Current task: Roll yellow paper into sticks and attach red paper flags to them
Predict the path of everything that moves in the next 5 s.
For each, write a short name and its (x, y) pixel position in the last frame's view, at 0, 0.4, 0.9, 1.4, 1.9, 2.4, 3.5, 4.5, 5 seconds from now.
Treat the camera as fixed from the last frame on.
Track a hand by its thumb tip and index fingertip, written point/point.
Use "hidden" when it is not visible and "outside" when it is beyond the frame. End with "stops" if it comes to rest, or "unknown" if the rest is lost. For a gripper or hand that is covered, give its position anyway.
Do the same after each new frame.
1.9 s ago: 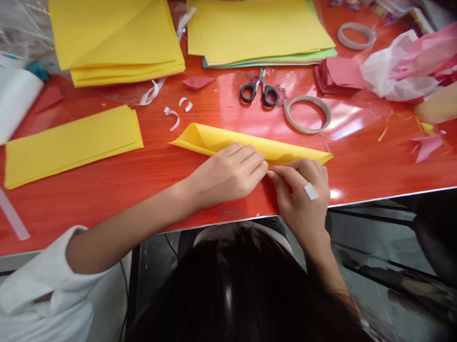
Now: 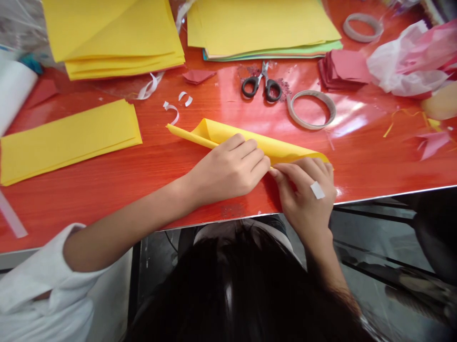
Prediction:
yellow paper sheet rolled into a stick: (251, 147) (250, 149) (249, 146) (249, 149) (247, 149) (245, 150) (246, 149) (241, 151) (237, 149)
small white piece of double-sided tape: (317, 191) (316, 191) (314, 191) (315, 191) (312, 190) (313, 193) (311, 192) (305, 191) (309, 195)

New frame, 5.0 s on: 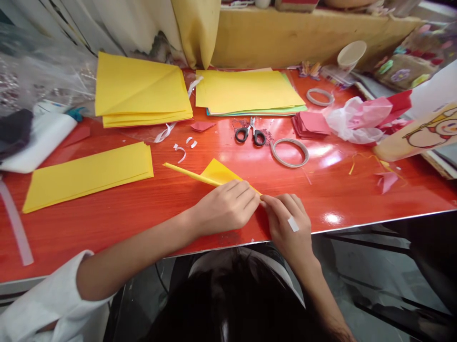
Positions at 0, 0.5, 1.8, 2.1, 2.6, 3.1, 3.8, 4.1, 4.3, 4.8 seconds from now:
yellow paper sheet rolled into a stick: (232, 183) (232, 185) (232, 193) (236, 197) (239, 196) (237, 196) (234, 192) stops
small white piece of double-sided tape: (293, 224) (293, 224) (288, 227) (288, 223) (288, 222) (280, 218) (282, 224) (284, 223) stops
left hand: (254, 202)/(253, 199) (254, 202)/(253, 198) (227, 166)/(225, 165) (249, 202)/(243, 201) (242, 199)/(236, 203) (244, 201)/(240, 202) (246, 202)/(245, 199) (247, 204)/(246, 200) (247, 204)/(247, 200) (247, 205)/(253, 194)

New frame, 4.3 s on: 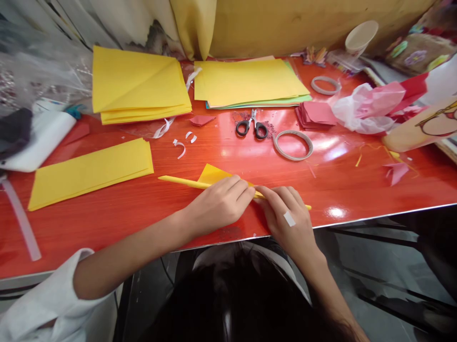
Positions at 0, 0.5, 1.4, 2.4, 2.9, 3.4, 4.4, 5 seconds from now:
yellow paper sheet rolled into a stick: (234, 188) (235, 187) (233, 183) (235, 187) (238, 187) (247, 184) stops
small white piece of double-sided tape: (289, 219) (289, 220) (295, 227) (294, 219) (291, 218) (307, 194) (286, 186) (281, 187)
left hand: (249, 198)/(249, 194) (249, 199)/(255, 189) (248, 196)/(251, 187) (248, 198)/(257, 186) (248, 196)/(254, 186) (232, 176)/(240, 174) (235, 183)/(238, 182) (231, 183)/(234, 184)
right hand: (261, 200)/(255, 193) (265, 200)/(258, 196) (266, 200)/(259, 192) (267, 199)/(261, 193) (266, 199)/(260, 195) (272, 191)/(269, 190) (256, 182)/(254, 182) (251, 184)/(248, 183)

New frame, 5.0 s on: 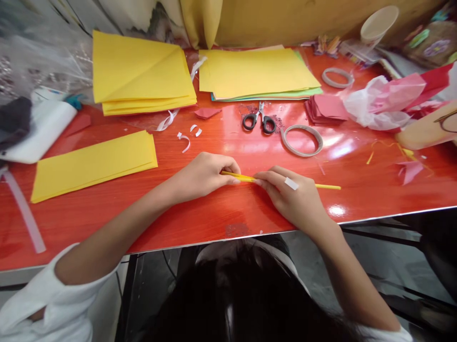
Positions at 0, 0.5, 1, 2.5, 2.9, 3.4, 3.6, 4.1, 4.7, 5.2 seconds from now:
yellow paper sheet rolled into a stick: (257, 180) (255, 182) (257, 182) (258, 177) (260, 179) (262, 178) (262, 177) (265, 178) (270, 181) (270, 182)
small white piece of double-sided tape: (291, 183) (287, 184) (284, 186) (232, 169) (234, 168) (233, 163) (232, 166) (233, 168) (232, 174) hidden
left hand: (238, 179)/(240, 180) (230, 161)/(229, 164) (288, 184)/(283, 188) (230, 166)/(231, 170) (229, 168)/(231, 170) (234, 159)/(231, 162) (230, 163)/(230, 166) (232, 166)/(231, 169) (232, 173)/(231, 176) (233, 173)/(238, 170)

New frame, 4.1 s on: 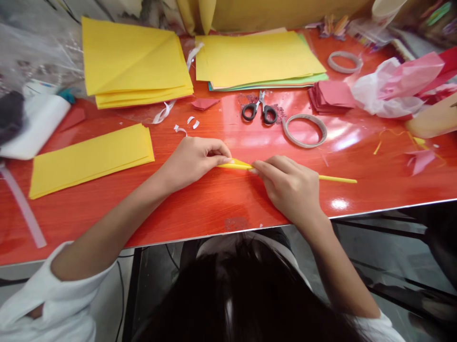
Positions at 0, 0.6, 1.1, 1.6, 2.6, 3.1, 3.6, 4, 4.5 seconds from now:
small white piece of double-sided tape: (231, 161) (230, 166) hidden hidden (220, 160) hidden hidden hidden (227, 167)
left hand: (230, 159)/(229, 162) (230, 166)/(229, 169) (231, 165)/(237, 163) (231, 164)/(232, 166) (222, 156)/(221, 161) (224, 161)/(227, 170) (225, 163)/(226, 172) (230, 164)/(233, 171) (231, 154)/(236, 156)
right hand: (262, 169)/(254, 167) (263, 173)/(255, 171) (262, 174)/(254, 172) (261, 175)/(254, 172) (258, 174)/(254, 173) stops

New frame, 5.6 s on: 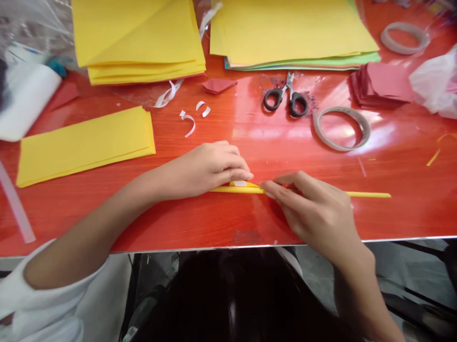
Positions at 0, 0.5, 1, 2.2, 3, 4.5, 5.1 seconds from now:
yellow paper sheet rolled into a stick: (278, 192) (287, 190) (282, 189) (297, 190) (300, 190) stops
left hand: (249, 178)/(248, 185) (248, 176)/(245, 185) (238, 171)/(247, 174) (249, 178)/(249, 181) (250, 179)/(252, 186) (251, 177)/(248, 182) (248, 176)/(246, 182)

